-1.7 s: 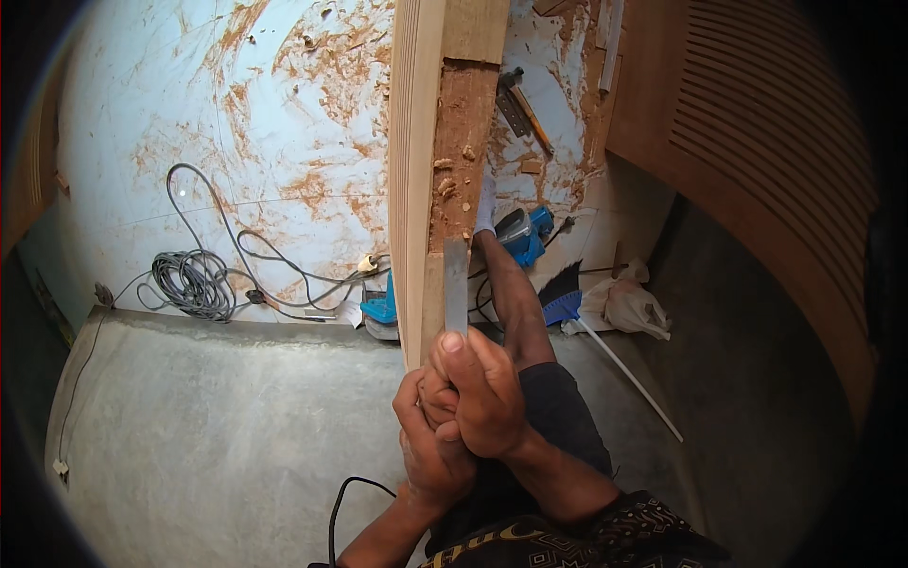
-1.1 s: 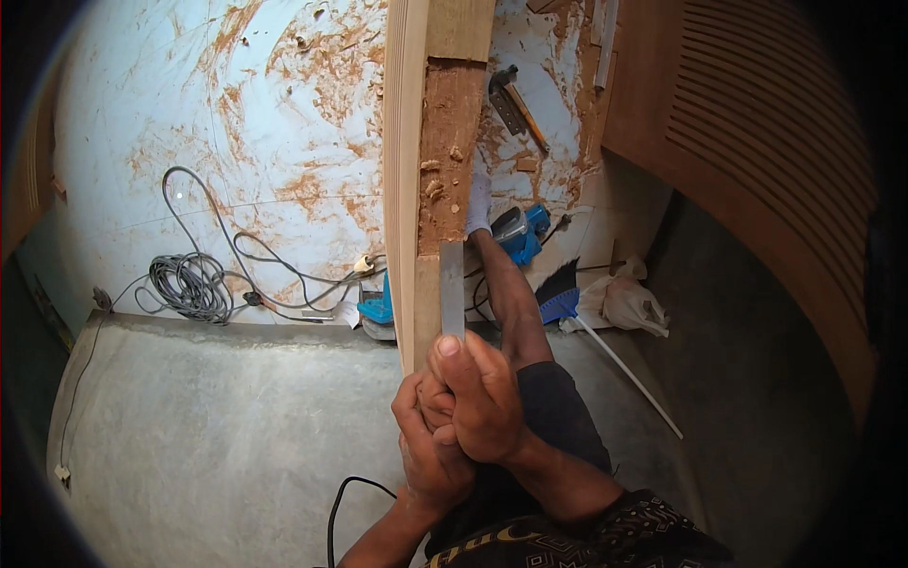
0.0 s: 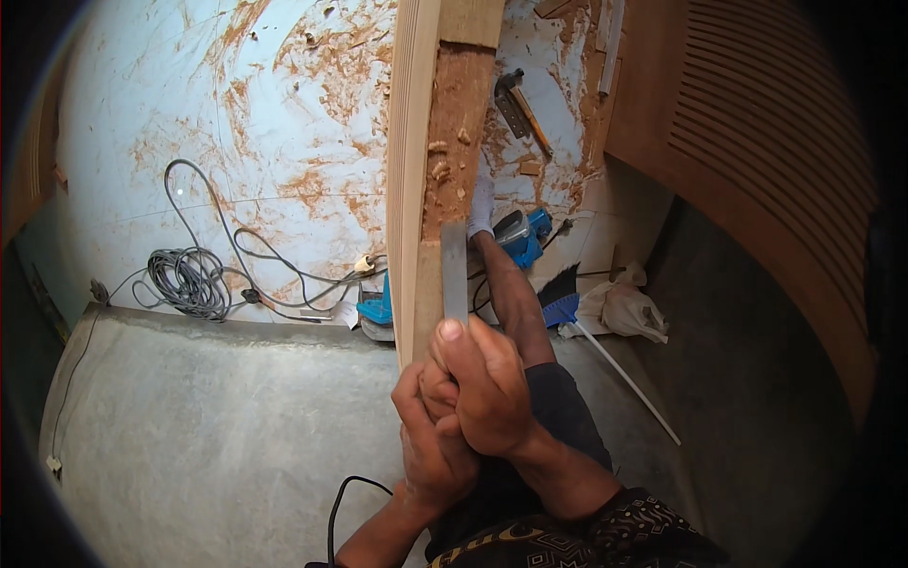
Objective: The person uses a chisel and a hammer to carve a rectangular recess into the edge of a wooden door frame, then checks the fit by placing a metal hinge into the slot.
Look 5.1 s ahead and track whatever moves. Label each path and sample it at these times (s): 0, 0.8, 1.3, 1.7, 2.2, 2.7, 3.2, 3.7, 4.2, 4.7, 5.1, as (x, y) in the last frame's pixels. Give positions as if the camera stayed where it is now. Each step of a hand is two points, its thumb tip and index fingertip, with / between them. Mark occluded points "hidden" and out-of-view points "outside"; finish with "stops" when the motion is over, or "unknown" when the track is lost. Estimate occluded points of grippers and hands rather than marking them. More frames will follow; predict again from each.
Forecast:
blue-handled chisel: (455, 301) (459, 295) (467, 289) (469, 262) (484, 246) (587, 201) (526, 111) (513, 115) (497, 116) (499, 126) (622, 170)
metal door hinge: (512, 115) (512, 115) (512, 115) (512, 115) (512, 115) (512, 115) (512, 115) (502, 113) (487, 128) (497, 137) (589, 150)
grooved wooden door with hinge recess: (444, 116) (444, 116) (444, 116) (444, 116) (444, 116) (454, 55) (406, 39) (388, 56) (417, 47) (396, 50) (453, 64)
left hand: (457, 414)/(420, 357) (462, 415)/(423, 357) (465, 408)/(429, 354) (461, 383)/(428, 331) (459, 384)/(416, 336) (466, 180)/(418, 159) (340, 219)/(322, 206) (310, 249)/(288, 237) (349, 220)/(336, 232) (315, 252)/(289, 225) (441, 185)/(406, 160)
right hand: (451, 317)/(444, 358) (455, 312)/(449, 358) (460, 308)/(459, 357) (461, 291)/(452, 341) (497, 259)/(481, 307) (575, 184)/(576, 198) (513, 126)/(522, 117) (498, 133)/(511, 119) (496, 146)/(503, 122) (509, 145)/(510, 137) (586, 163)/(587, 154)

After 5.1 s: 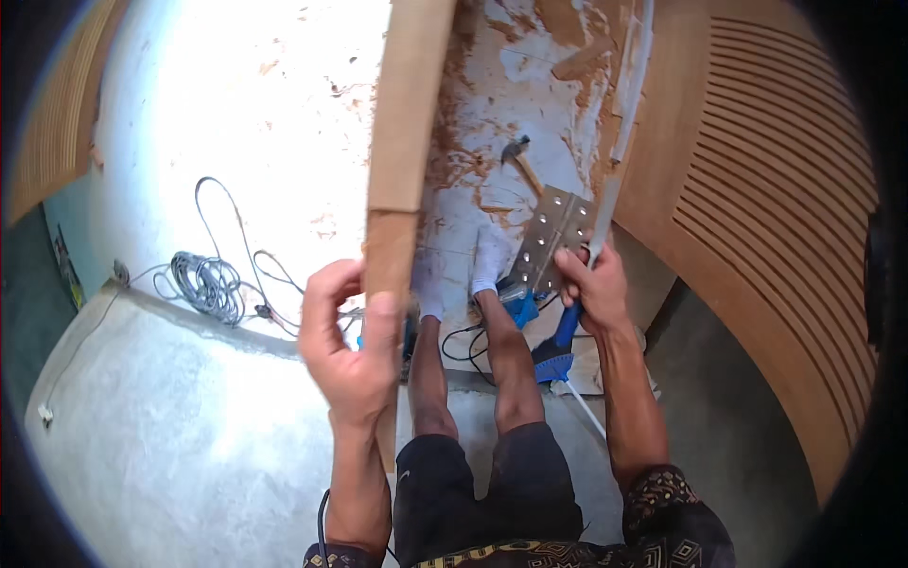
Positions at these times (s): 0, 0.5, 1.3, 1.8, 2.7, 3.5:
blue-handled chisel: (590, 260) (502, 293) (487, 240) (479, 254) (480, 254) (484, 148)
metal door hinge: (553, 241) (410, 293) (392, 293) (382, 293) (381, 302) (420, 230)
grooved wooden door with hinge recess: (397, 185) (387, 176) (397, 165) (395, 172) (394, 174) outside
left hand: (379, 295)/(358, 267) (392, 322)/(365, 286) (388, 286)/(374, 253) (385, 319)/(375, 263) (388, 320)/(384, 299) unknown
right hand: (552, 252)/(559, 240) (434, 299)/(457, 266) (384, 249)/(422, 240) (387, 251)/(427, 241) (381, 246)/(444, 244) (388, 200)/(472, 184)

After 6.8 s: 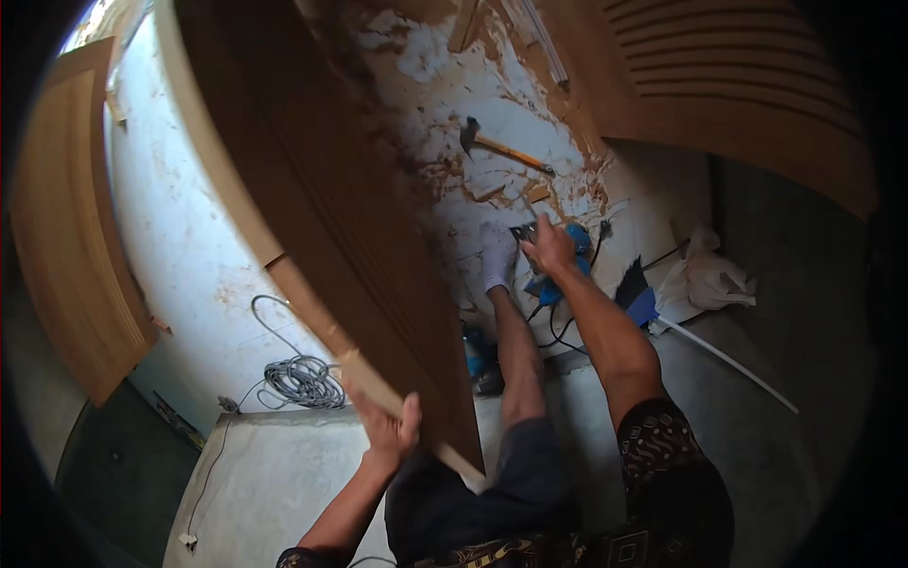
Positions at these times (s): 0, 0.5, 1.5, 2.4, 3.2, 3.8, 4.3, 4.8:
blue-handled chisel: (533, 213) (483, 173) (522, 317) (441, 451) (437, 430) (438, 439) (438, 441) (447, 449)
claw hammer with orange handle: (505, 151) (505, 151) (462, 330) (618, 171) (525, 468) (535, 443) (531, 437) (524, 423)
metal door hinge: (524, 234) (488, 195) (459, 216) stops
grooved wooden door with hinge recess: (333, 220) (301, 241) (283, 269) stops
left hand: (411, 390)/(358, 362) (418, 463)/(377, 425) (489, 416)/(477, 381) (443, 517)/(433, 491) (364, 414)/(359, 369) (338, 433)/(342, 411) (324, 451)/(334, 426) (356, 489)/(339, 457)
right hand: (529, 244)/(545, 225) (490, 192)/(493, 173) (490, 344)/(493, 312) (607, 186)/(615, 171) (500, 486)/(547, 460) (516, 472)/(564, 438) (519, 471)/(564, 432) (511, 458)/(558, 418)

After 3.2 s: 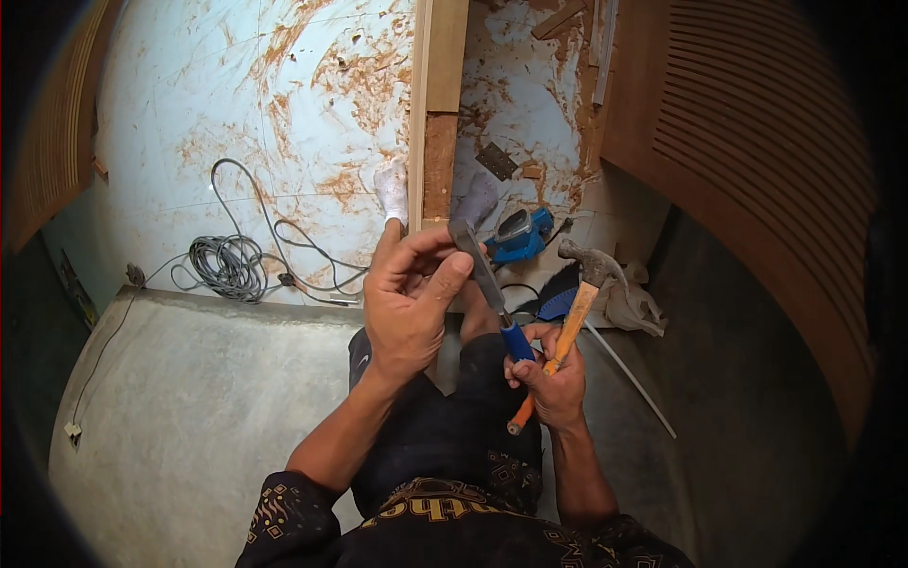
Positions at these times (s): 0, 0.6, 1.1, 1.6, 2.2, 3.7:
blue-handled chisel: (497, 301) (504, 306) (510, 305) (514, 313) (513, 284) (456, 119)
claw hammer with orange handle: (567, 335) (576, 320) (575, 315) (569, 306) (597, 289) (728, 126)
left hand: (466, 267)/(459, 232) (469, 270)/(467, 255) (468, 281)/(474, 262) (490, 318)/(489, 284) (451, 272)/(447, 273) outside
right hand: (520, 364)/(548, 353) (533, 354)/(562, 339) (538, 352)/(564, 333) (529, 343)/(560, 323) (556, 321)/(584, 308) (729, 133)/(712, 112)

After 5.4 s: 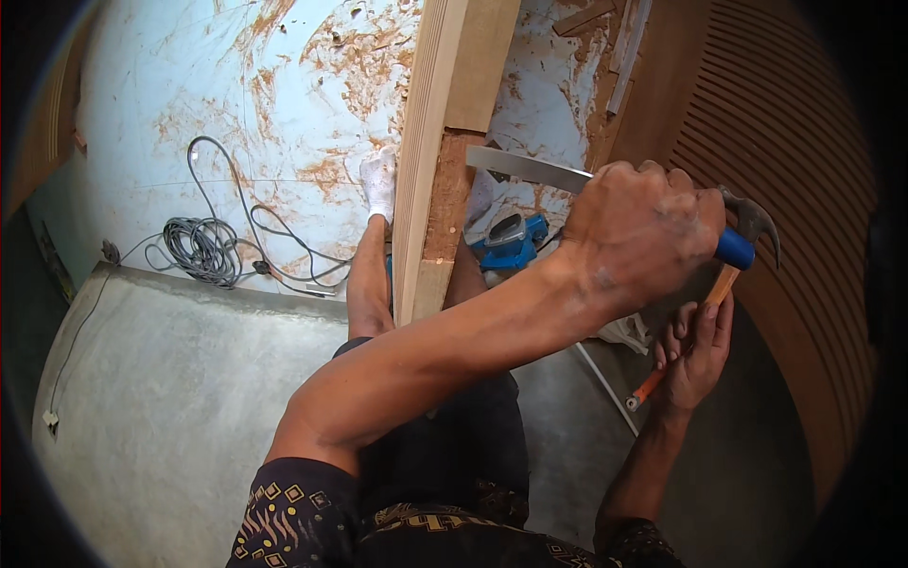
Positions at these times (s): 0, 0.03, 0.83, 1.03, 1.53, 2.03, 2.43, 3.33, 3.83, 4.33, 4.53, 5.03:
blue-handled chisel: (579, 182) (580, 181) (561, 174) (561, 175) (561, 167) (561, 176) (560, 177) (550, 171) (540, 162) (556, 186) (549, 183) (556, 190)
claw hammer with orange handle: (714, 295) (711, 294) (702, 302) (706, 306) (706, 329) (713, 334) (710, 328) (703, 315) (706, 314) stops
left hand: (686, 226)/(677, 217) (685, 226)/(678, 216) (656, 223)/(650, 213) (657, 225)/(651, 215) (657, 214)/(655, 210) (651, 217)/(650, 212) (653, 215)/(651, 213) (647, 209)/(645, 204) (638, 192)/(638, 190) (648, 222)/(642, 218) stops
right hand: (714, 303)/(712, 273) (713, 304)/(712, 272) (705, 313)/(710, 280) (709, 319)/(714, 284) (714, 345)/(696, 309) (720, 344)/(706, 309) unknown

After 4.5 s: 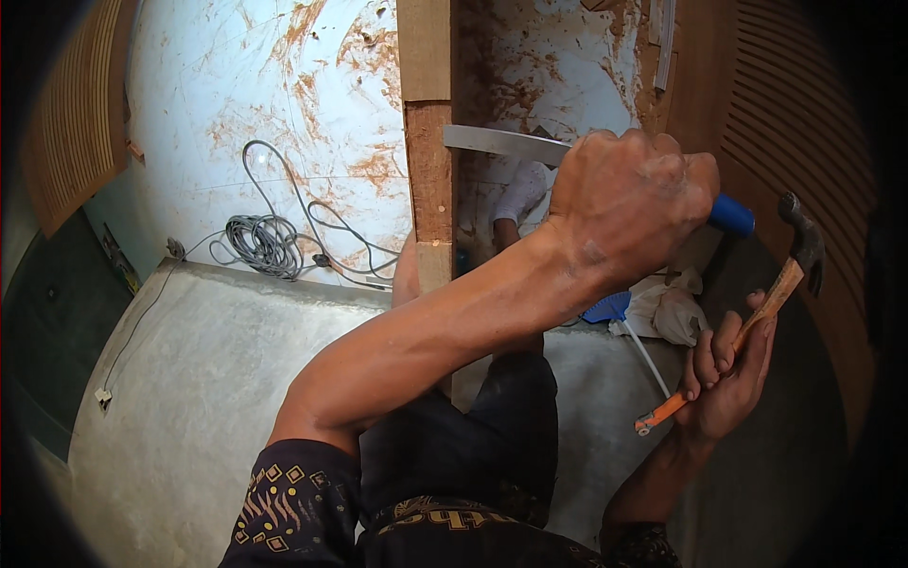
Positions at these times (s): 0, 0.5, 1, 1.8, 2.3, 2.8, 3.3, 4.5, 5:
blue-handled chisel: (559, 153) (569, 161) (562, 160) (551, 155) (564, 177) (561, 175) (563, 177) (308, 279) (366, 302)
claw hammer with orange handle: (762, 312) (766, 318) (759, 348) (735, 326) (751, 335) (769, 356) (774, 369) (592, 154) (587, 140)
grooved wooden door with hinge recess: (428, 114) (428, 114) (428, 114) (428, 114) (428, 114) (428, 114) (428, 114) (436, 97) (391, 109)
left hand: (678, 193)/(671, 187) (679, 200)/(675, 193) (679, 194)/(673, 191) (665, 190)/(664, 180) (677, 220)/(670, 211) (675, 217)/(671, 210) (675, 219)/(674, 212) (343, 245)/(318, 208) (390, 304)/(337, 283)
right hand: (774, 322)/(753, 291) (778, 328)/(759, 296) (767, 364)/(744, 332) (755, 342)/(732, 321) (763, 345)/(745, 304) (776, 370)/(763, 325) (776, 385)/(764, 343) (582, 158)/(594, 150) (579, 151)/(597, 142)

